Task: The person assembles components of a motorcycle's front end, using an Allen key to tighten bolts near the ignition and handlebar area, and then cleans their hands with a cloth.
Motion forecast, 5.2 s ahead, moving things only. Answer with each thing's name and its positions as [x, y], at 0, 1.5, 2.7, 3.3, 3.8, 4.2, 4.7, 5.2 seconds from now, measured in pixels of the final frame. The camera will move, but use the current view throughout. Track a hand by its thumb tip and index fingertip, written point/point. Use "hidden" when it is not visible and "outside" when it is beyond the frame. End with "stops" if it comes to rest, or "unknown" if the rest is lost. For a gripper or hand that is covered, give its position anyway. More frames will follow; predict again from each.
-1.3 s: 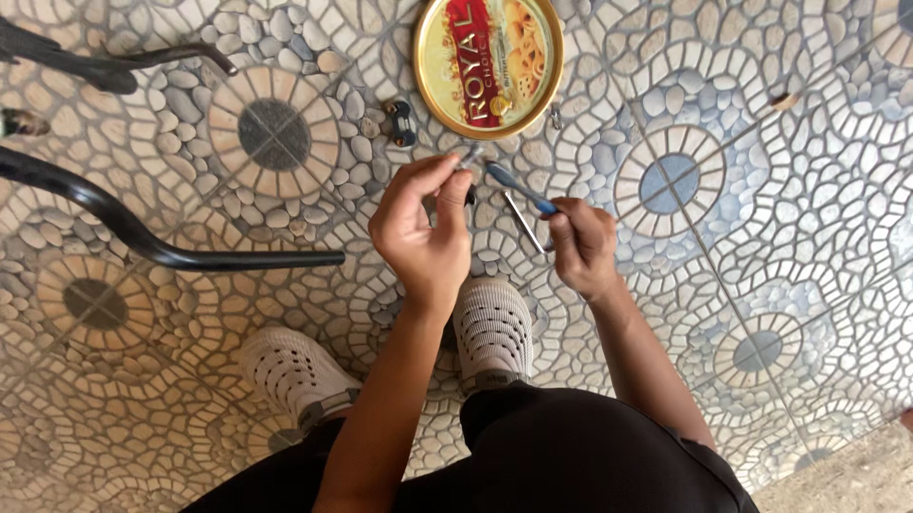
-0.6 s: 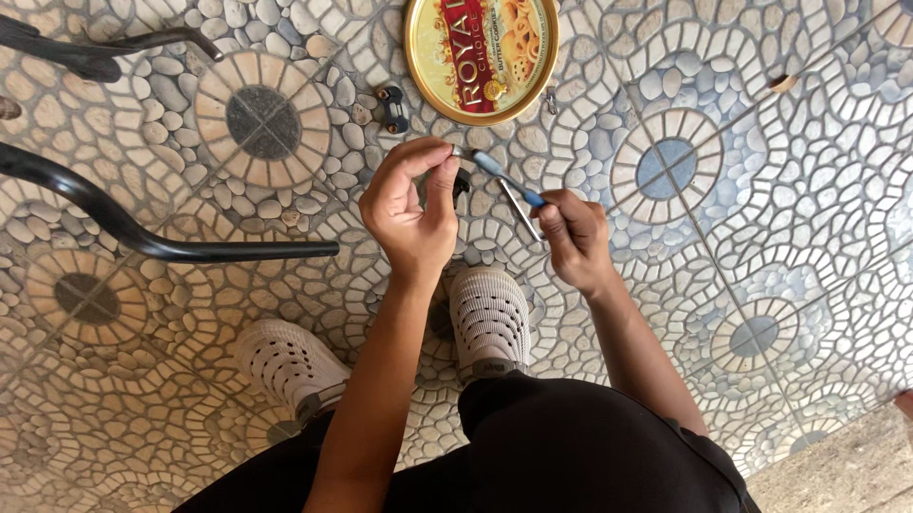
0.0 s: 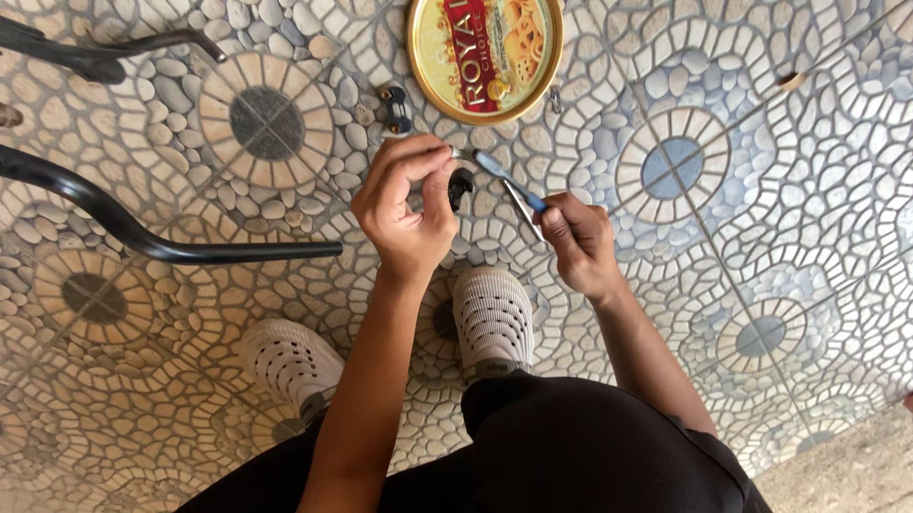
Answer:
blue toothbrush: [524, 192] [546, 209] [561, 211] [542, 212] [534, 207] [522, 223] [538, 213] [556, 90]
small silver bolt: [459, 152] [450, 138] hidden hidden [453, 147] [444, 147] [443, 161] [418, 159]
left hand: [449, 154]/[442, 151] [442, 146]/[422, 112] [453, 143]/[458, 139] [442, 148]/[450, 148] [433, 146]/[446, 157] [432, 160]/[440, 154] [442, 169]/[426, 155] [412, 171]/[399, 150]
right hand: [548, 207]/[539, 220] [531, 207]/[526, 204] [541, 208]/[532, 210] [538, 195]/[534, 200] [544, 191]/[536, 196] [533, 201]/[528, 199] [541, 204]/[530, 206] [554, 113]/[557, 107]

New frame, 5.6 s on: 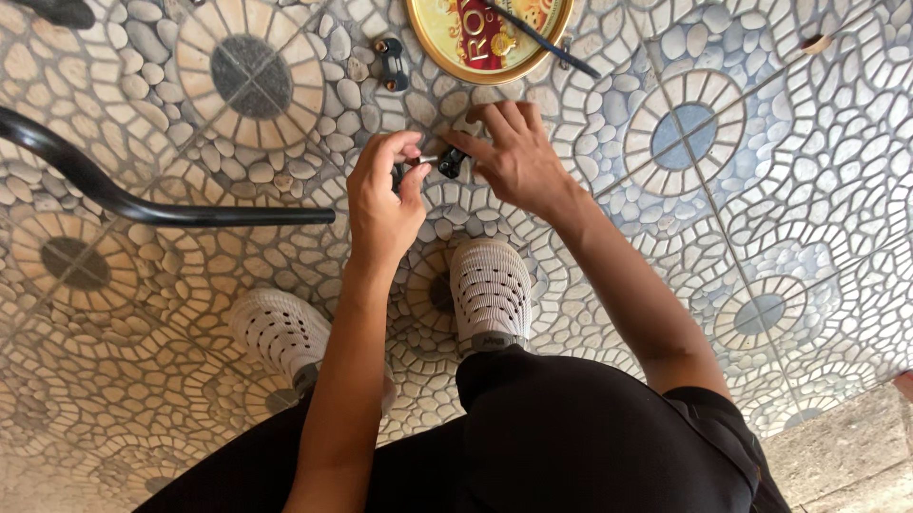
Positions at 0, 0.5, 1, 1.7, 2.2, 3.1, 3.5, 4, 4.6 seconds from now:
small silver bolt: [424, 160] [448, 157] hidden hidden hidden hidden hidden hidden hidden
black handlebar riser clamp: [452, 161] [465, 158] [471, 165] [564, 204] [504, 201] [482, 156] hidden hidden hidden
silver Allen key: [493, 175] [493, 175] [493, 175] [493, 175] [493, 175] outside hidden hidden hidden
left hand: [423, 165]/[414, 134] [450, 162]/[447, 128] [460, 174]/[472, 130] [549, 260]/[525, 157] [502, 224]/[487, 188] [486, 178]/[462, 151] unknown
right hand: [474, 164]/[446, 133] [465, 180]/[461, 139] [466, 189]/[466, 147] [552, 236]/[556, 176] [535, 227]/[532, 180] [601, 62]/[602, 44] outside unknown

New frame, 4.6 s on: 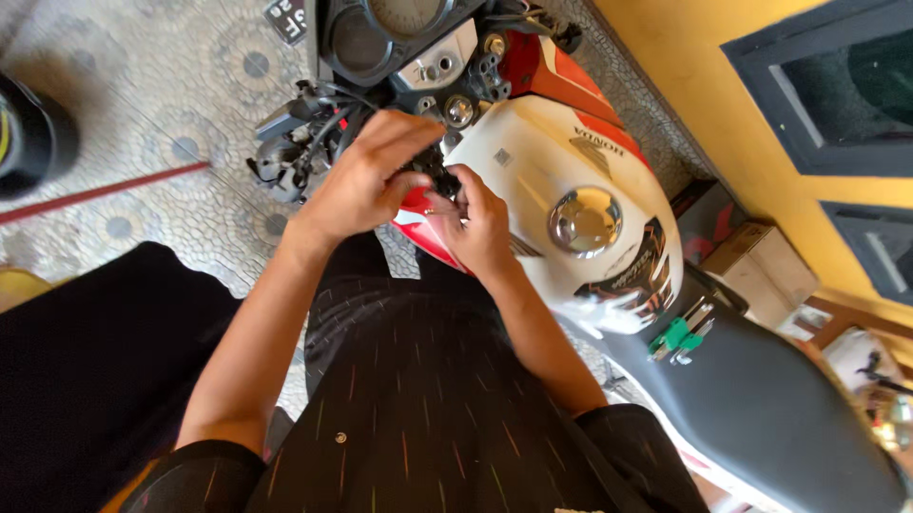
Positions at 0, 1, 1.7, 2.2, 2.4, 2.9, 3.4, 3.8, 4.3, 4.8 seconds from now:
black handlebar riser clamp: [434, 171] [445, 180] [440, 185] [432, 187] [427, 192] [434, 188] stops
silver Allen key: [445, 212] [425, 193] [427, 192] [430, 187] [431, 188] [432, 190] [434, 185] [438, 181] [474, 166] [473, 169]
left hand: [425, 184]/[438, 140] [418, 219]/[413, 188] [424, 214]/[394, 161] [429, 209]/[401, 162] [424, 206]/[398, 166] [429, 203]/[402, 164] [431, 201]/[401, 163] [430, 200]/[403, 163] [426, 202]/[396, 160] [426, 201]/[398, 158]
right hand: [432, 196]/[449, 166] [438, 197]/[456, 174] [437, 201]/[453, 180] [437, 209]/[446, 181] [423, 215]/[439, 188] [430, 210]/[448, 185] [435, 212]/[447, 183] [428, 207]/[447, 183] [454, 198]/[479, 168] [466, 187]/[457, 180]

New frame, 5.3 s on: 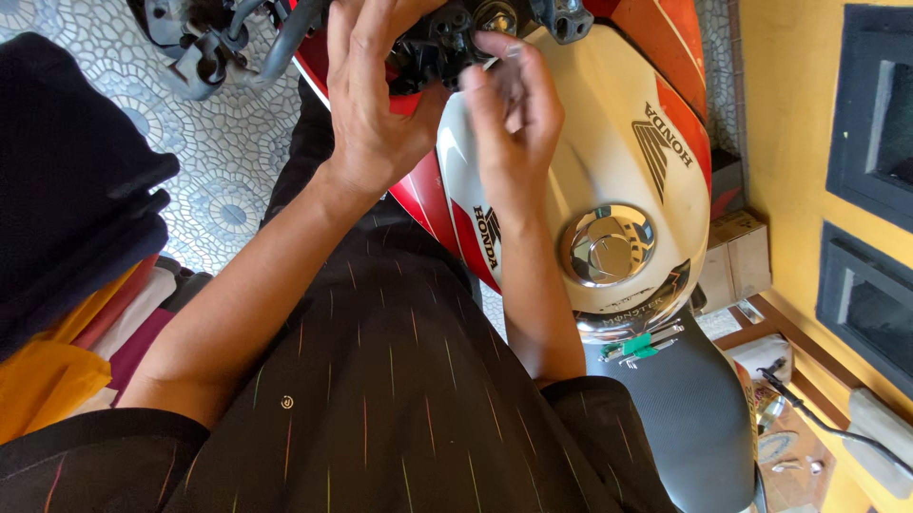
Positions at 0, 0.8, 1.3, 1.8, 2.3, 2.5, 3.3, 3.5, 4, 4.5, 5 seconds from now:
black handlebar riser clamp: [439, 47] [448, 36] [448, 38] [464, 63] [493, 82] [492, 81] [489, 36] [485, 19] [484, 21] [495, 32] [494, 33]
silver Allen key: [499, 64] [479, 84] [474, 98] [490, 103] [478, 84] [480, 66] [519, 22] [519, 10] [509, 14] [533, 55] [490, 46]
left hand: [440, 69]/outside [437, 75]/outside [442, 73]/outside [433, 92]/[431, 44] [451, 90]/[471, 92] [466, 84]/[482, 85] [473, 65]/[482, 57] [471, 61]/[482, 53] [468, 56]/[484, 48] [466, 56]/[474, 57] [469, 58]/[481, 57]
right hand: [479, 68]/[482, 47] [440, 85]/[479, 45] [446, 87]/[480, 42] [509, 98]/[497, 48] [520, 80]/[486, 60] [518, 65]/[475, 42] [485, 31]/outside [487, 25]/outside [485, 28]/outside [543, 82]/[546, 70] [492, 60]/[496, 33]

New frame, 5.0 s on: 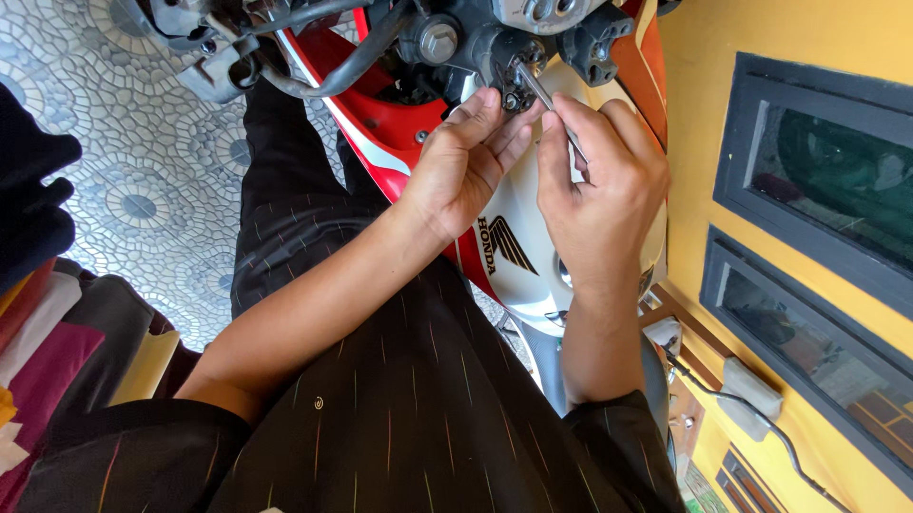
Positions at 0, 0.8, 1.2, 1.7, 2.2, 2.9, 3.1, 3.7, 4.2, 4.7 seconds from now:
silver Allen key: [548, 104] [543, 89] [534, 82] [536, 80] [576, 100] [582, 107] [583, 106] [564, 125] stops
left hand: [491, 95]/[499, 94] [499, 103]/[503, 89] [498, 102]/[500, 85] [520, 103]/[554, 103] [553, 85]/[571, 79] [536, 73]/[561, 71] [540, 71]/[563, 74] [536, 88]/[563, 87] [549, 104]/[568, 88] [544, 96]/[566, 85]
right hand: [547, 116]/[557, 95] [549, 94]/[553, 86] [549, 77]/[557, 107] [577, 41]/[581, 48] [572, 176]/[594, 124] [650, 105]/[638, 98] [612, 127]/[604, 141] [545, 178]/[582, 142] [610, 151]/[606, 148] [584, 154]/[574, 172]

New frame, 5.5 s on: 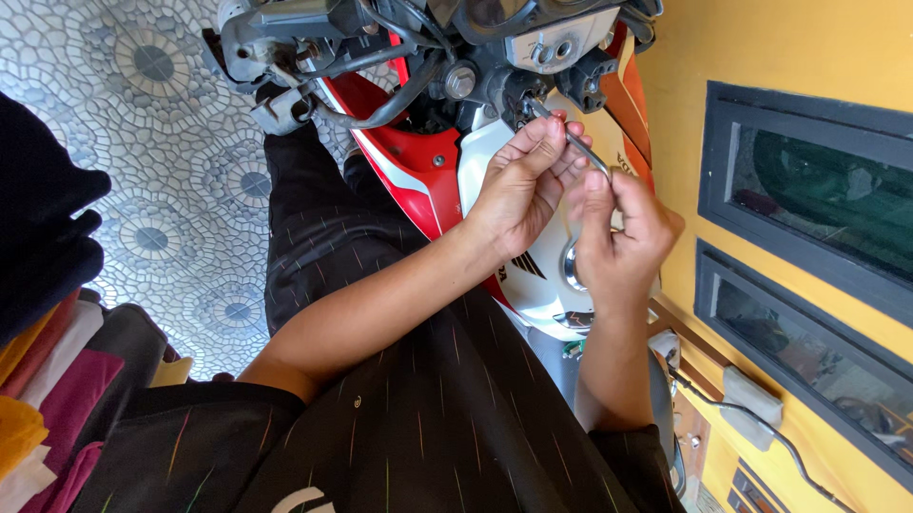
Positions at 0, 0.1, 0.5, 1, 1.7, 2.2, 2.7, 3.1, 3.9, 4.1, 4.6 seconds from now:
right hand: [593, 170]/[583, 191] [599, 169]/[580, 205] [574, 194]/[598, 172] [645, 158]/[609, 176] [588, 169]/[602, 182] [625, 158]/[588, 195] [607, 159]/[570, 193] [608, 156]/[603, 191] [599, 156]/[597, 138] [569, 195]/[599, 153] [627, 165]/[618, 153]

